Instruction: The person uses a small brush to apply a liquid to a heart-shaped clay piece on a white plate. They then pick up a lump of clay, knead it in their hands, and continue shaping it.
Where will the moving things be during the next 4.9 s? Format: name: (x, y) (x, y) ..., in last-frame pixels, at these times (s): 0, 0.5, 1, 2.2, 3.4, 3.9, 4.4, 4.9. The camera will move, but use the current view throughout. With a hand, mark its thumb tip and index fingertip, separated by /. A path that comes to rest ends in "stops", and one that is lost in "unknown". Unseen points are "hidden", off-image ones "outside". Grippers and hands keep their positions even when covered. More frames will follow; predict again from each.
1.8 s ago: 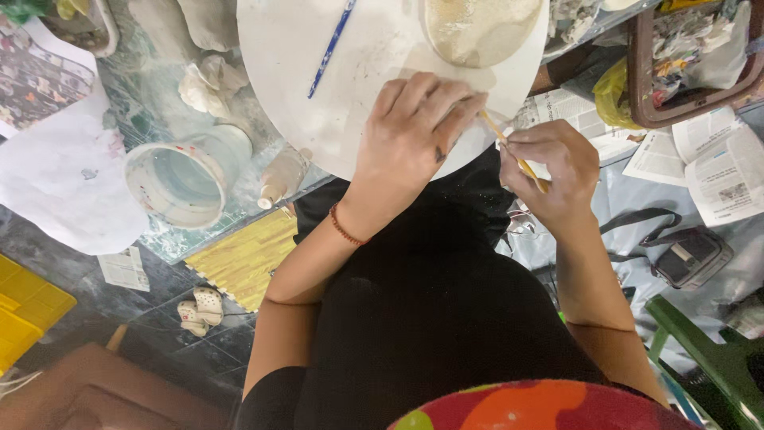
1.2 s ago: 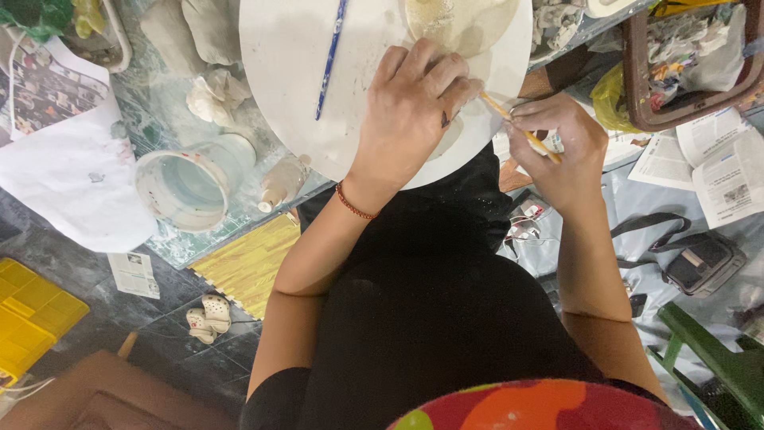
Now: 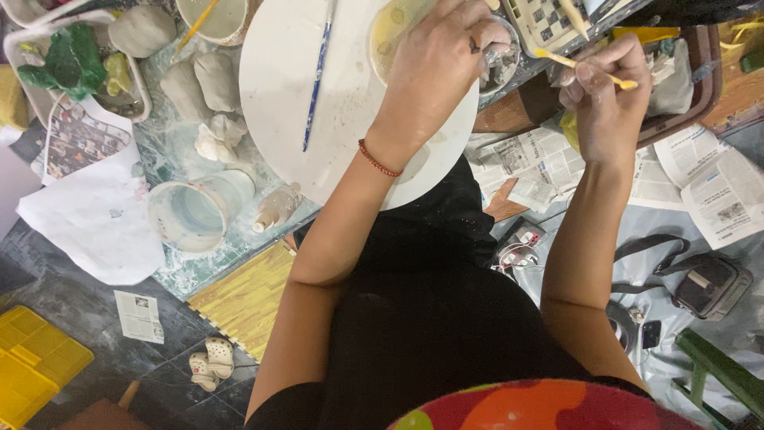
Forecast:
yellow sculpting tool: (584, 68) (562, 93) (567, 96) (446, 165) (502, 144) (446, 156) (452, 141) (473, 141)
left hand: (488, 52)/(497, 46) (488, 43)/(503, 26) (480, 79)/(489, 16) (389, 181)/(333, 144) (400, 186)/(361, 143) (407, 183)/(362, 142) (406, 189)/(361, 141) (401, 186)/(358, 139)
right hand: (582, 62)/(596, 75) (561, 91)/(574, 99) (564, 112)/(555, 85) (449, 175)/(456, 161) (498, 140)/(485, 142) (444, 153)/(446, 148) (453, 150)/(458, 142) (470, 159)/(471, 155)

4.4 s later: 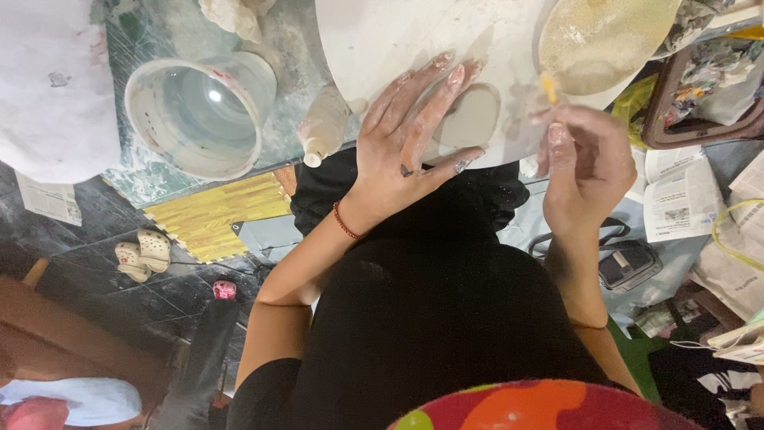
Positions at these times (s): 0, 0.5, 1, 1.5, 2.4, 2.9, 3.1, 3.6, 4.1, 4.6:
yellow sculpting tool: (559, 113) (598, 127) (570, 140) (556, 128) (530, 86) (505, 89) (500, 88) (498, 90) (491, 88) (507, 88)
left hand: (474, 157)/(453, 82) (468, 151)/(448, 77) (477, 149)/(461, 81) (473, 152)/(450, 76) (485, 155)/(439, 57) (469, 150)/(396, 84) (461, 149)/(388, 91) (454, 157)/(384, 97) (466, 166)/(387, 98) (465, 163)/(393, 93)
right hand: (555, 125)/(566, 118) (590, 151)/(579, 140) (556, 122)/(580, 126) (546, 127)/(576, 126) (541, 94)/(536, 82) (500, 90)/(503, 79) (503, 94)/(503, 78) (506, 98)/(501, 78) (499, 99)/(497, 85) (514, 92)/(510, 74)

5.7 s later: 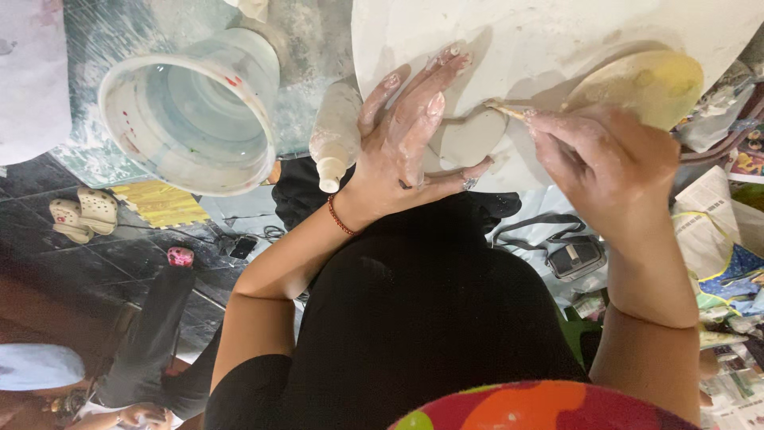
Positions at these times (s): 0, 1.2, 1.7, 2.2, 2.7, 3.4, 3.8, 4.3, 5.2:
yellow sculpting tool: (535, 121) (531, 149) (532, 156) (536, 156) (550, 155) (542, 154) (563, 154) (554, 158) (566, 161)
left hand: (481, 173)/(441, 97) (488, 159)/(438, 95) (497, 158)/(445, 94) (502, 162)/(455, 102) (500, 166)/(466, 102) (499, 164)/(468, 101) (502, 162)/(472, 93) stops
right hand: (539, 122)/(548, 121) (526, 145)/(536, 144) (526, 149)/(540, 156) (526, 149)/(541, 151) (544, 150)/(556, 147) (532, 148)/(545, 147) (556, 148)/(571, 148) (546, 154)/(563, 154) (556, 154)/(571, 155)

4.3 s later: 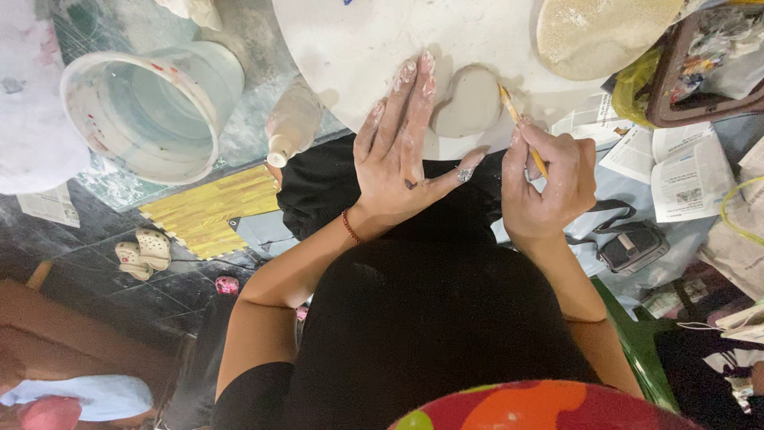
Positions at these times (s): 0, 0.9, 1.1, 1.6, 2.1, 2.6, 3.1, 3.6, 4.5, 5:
yellow sculpting tool: (524, 133) (539, 135) (530, 139) (523, 138) (540, 133) (549, 184) (572, 178) (741, 81) (733, 37) (721, 43)
round white turntable plate: (466, 39) (466, 39) (466, 39) (466, 39) (466, 36) outside stops
left hand: (477, 145)/(420, 78) (479, 143)/(426, 77) (481, 144)/(426, 78) (478, 145)/(430, 83) (465, 144)/(421, 74) (498, 196)/(531, 145) (510, 187)/(541, 172) (639, 84)/(714, 67) outside outside
right hand: (519, 130)/(529, 127) (530, 130)/(540, 127) (525, 136)/(535, 134) (516, 134)/(523, 130) (538, 133)/(546, 141) (527, 170)/(545, 186) (549, 171)/(569, 176) (693, 75)/(716, 77) (709, 18)/(721, 18) (703, 23)/(716, 22)

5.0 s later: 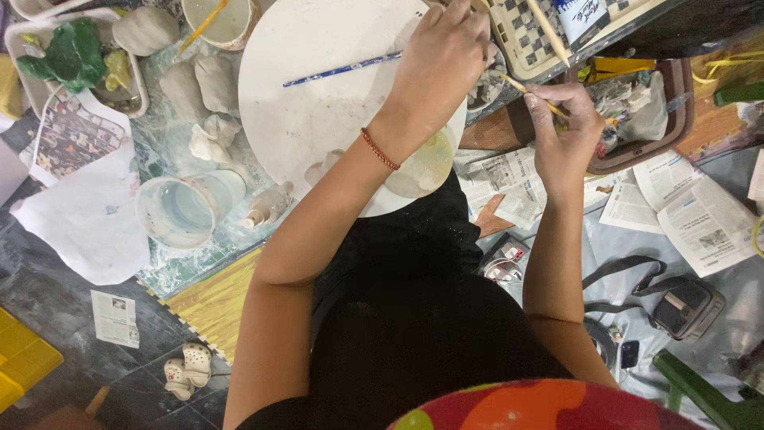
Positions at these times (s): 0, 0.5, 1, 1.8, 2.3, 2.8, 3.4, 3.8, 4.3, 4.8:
yellow sculpting tool: (549, 105) (568, 94) (442, 185) (432, 189) (450, 183) (458, 191) (461, 183) (501, 162) (545, 125) (551, 117)
heart-shaped clay piece: (323, 168) (323, 168) (323, 168) (354, 163) (364, 163) (368, 158) (383, 164) hidden hidden hidden
round white turntable plate: (352, 99) (352, 99) (352, 99) (350, 120) (358, 109) stops
left hand: (480, 55)/(474, 52) (440, 82)/(463, 30) (363, 183)/(307, 142) (382, 189)/(343, 151) (381, 191)/(356, 149) (383, 195)/(367, 168) (384, 197)/(378, 191) (441, 186)/(435, 168) (505, 80)/(483, 63) (496, 72)/(483, 62)
right hand: (531, 97)/(538, 95) (569, 102)/(574, 92) (445, 180)/(445, 175) (435, 188)/(435, 180) (449, 184)/(450, 179) (452, 187)/(458, 180) (450, 182)/(458, 174) (479, 162)/(496, 158) (523, 127)/(540, 124) (528, 120)/(543, 115)

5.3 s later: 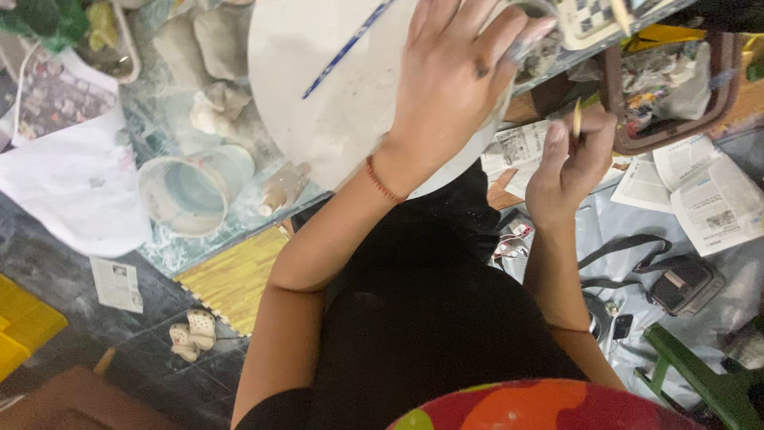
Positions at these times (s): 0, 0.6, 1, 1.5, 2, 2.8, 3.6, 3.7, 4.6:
yellow sculpting tool: (577, 124) (426, 181) (443, 170) (477, 219) (488, 192) (508, 145) (483, 243) (485, 238) (505, 190)
heart-shaped clay piece: hidden (395, 151) (399, 150) (408, 183) (436, 180) (418, 165) (401, 175) (415, 166) (404, 148)
left hand: (521, 52)/(529, 6) (348, 153)/(345, 125) (354, 154)/(343, 123) (355, 146)/(424, 127) (366, 179)/(421, 140) (403, 195)/(395, 167) (335, 163)/(404, 129) (341, 182)/(379, 130) (435, 169)/(419, 131)
right hand: (552, 122)/(564, 129) (385, 174)/(422, 161) (392, 174)/(437, 164) (404, 210)/(452, 192) (455, 195)/(476, 188) (433, 173)/(476, 173) (428, 205)/(461, 205) (440, 183)/(475, 191) (467, 160)/(493, 176)

